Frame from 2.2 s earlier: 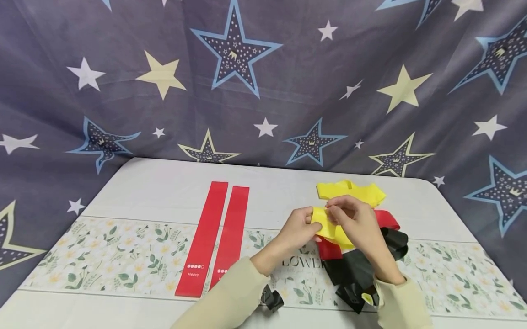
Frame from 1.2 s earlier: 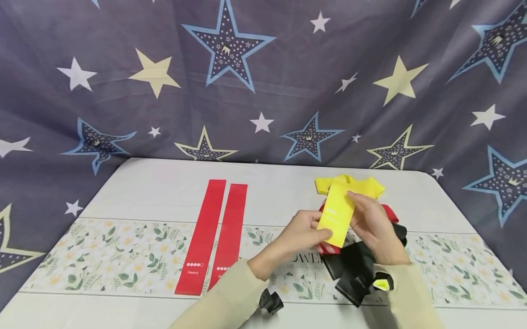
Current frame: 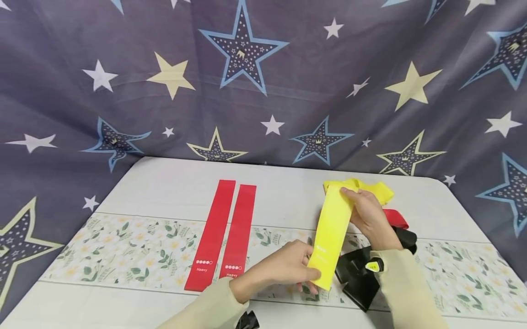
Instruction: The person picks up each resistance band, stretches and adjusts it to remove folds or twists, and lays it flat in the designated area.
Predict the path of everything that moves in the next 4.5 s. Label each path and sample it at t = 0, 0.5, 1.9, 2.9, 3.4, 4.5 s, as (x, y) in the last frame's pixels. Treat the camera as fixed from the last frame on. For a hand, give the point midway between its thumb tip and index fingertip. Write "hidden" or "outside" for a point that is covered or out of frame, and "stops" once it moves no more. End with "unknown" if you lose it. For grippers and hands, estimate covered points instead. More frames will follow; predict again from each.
yellow resistance band: (333, 227) (309, 232) (270, 233) (267, 230) (268, 232) (262, 229)
left hand: (317, 272) (297, 285) (256, 292) (252, 291) (248, 289) (270, 258)
right hand: (334, 188) (309, 187) (269, 183) (274, 182) (288, 177) (324, 204)

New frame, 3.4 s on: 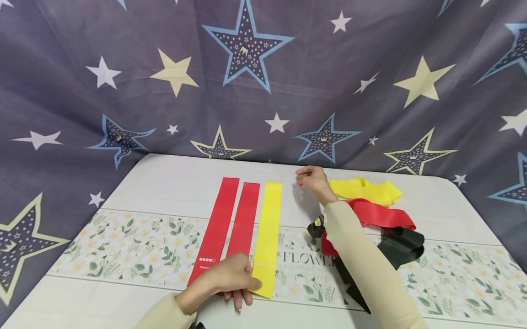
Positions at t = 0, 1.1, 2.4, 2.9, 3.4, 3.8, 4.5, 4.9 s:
red resistance band: (369, 212) (369, 212) (363, 211) (357, 215) (329, 234) (334, 216) (324, 203) (322, 199)
left hand: (250, 289) (272, 258) (310, 244) (319, 240) (327, 236) (325, 232) (308, 236) (299, 240)
right hand: (292, 176) (328, 204) (322, 246) (321, 241) (327, 218) (336, 189) (347, 159) (365, 135)

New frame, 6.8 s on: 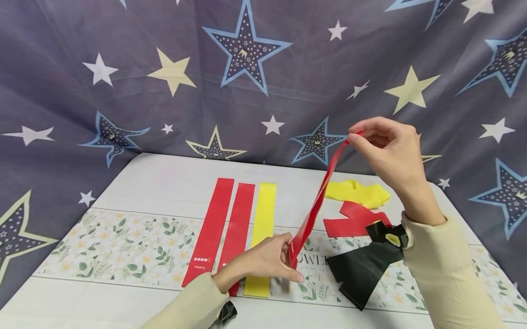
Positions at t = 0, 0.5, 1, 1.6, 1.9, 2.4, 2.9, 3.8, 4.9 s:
red resistance band: (318, 201) (316, 212) (309, 220) (296, 225) (291, 229) (286, 235) (286, 238) (287, 240) (289, 251)
red resistance band: (358, 221) (358, 221) (358, 221) (358, 221) (358, 221) (358, 221) (358, 221) (358, 221) (352, 231)
left hand: (293, 266) (294, 265) (288, 270) (274, 282) (275, 286) (274, 290) (273, 293) (272, 295) (278, 280)
right hand: (345, 134) (340, 136) (327, 147) (307, 165) (296, 173) (289, 184) (289, 188) (294, 189) (323, 216)

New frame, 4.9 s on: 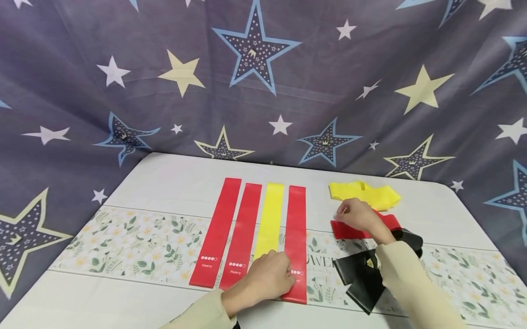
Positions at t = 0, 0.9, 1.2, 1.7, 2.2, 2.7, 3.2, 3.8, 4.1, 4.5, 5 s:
red resistance band: (362, 229) (375, 219) (343, 230) (330, 227) (319, 236) (319, 231) (317, 235) (314, 233) (305, 222) (306, 214) (305, 209)
left hand: (285, 280) (294, 260) (301, 238) (311, 214) (308, 206) (302, 202) (289, 199) (281, 197) (280, 193) (276, 180) (273, 174)
right hand: (331, 217) (330, 227) (327, 218) (319, 212) (309, 213) (306, 204) (330, 204) (332, 209) (337, 213) (340, 211) (336, 222)

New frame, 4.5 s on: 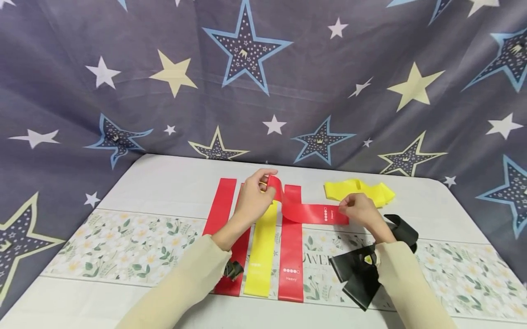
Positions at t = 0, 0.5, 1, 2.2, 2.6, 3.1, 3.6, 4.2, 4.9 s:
red resistance band: (300, 213) (299, 209) (309, 216) (319, 232) (319, 235) (320, 238) (321, 239) (315, 242) (315, 242)
black resistance band: (365, 277) (365, 277) (365, 277) (365, 277) (365, 277) (365, 277) (365, 277) (381, 255) (386, 249)
left hand: (270, 179) (267, 173) (283, 166) (312, 176) (310, 184) (306, 188) (307, 190) (309, 193) (316, 206)
right hand: (335, 209) (331, 220) (324, 249) (320, 289) (318, 292) (317, 293) (318, 291) (335, 281) (346, 274)

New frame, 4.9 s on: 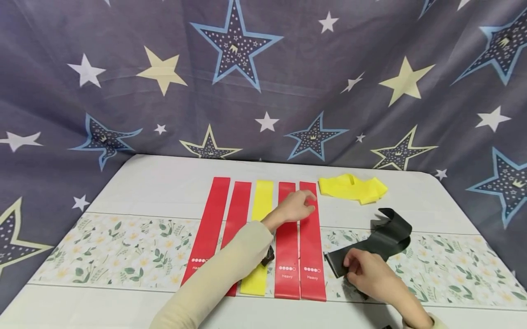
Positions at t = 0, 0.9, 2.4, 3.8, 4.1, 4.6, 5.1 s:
black resistance band: (380, 244) (373, 240) (354, 184) (333, 222) (331, 223) (327, 232) (326, 234)
left hand: (310, 203) (356, 222) (330, 203) (324, 260) (326, 256) (333, 260) unknown
right hand: (341, 271) (354, 216) (366, 145) (338, 162) (331, 170) (318, 180) (315, 184)

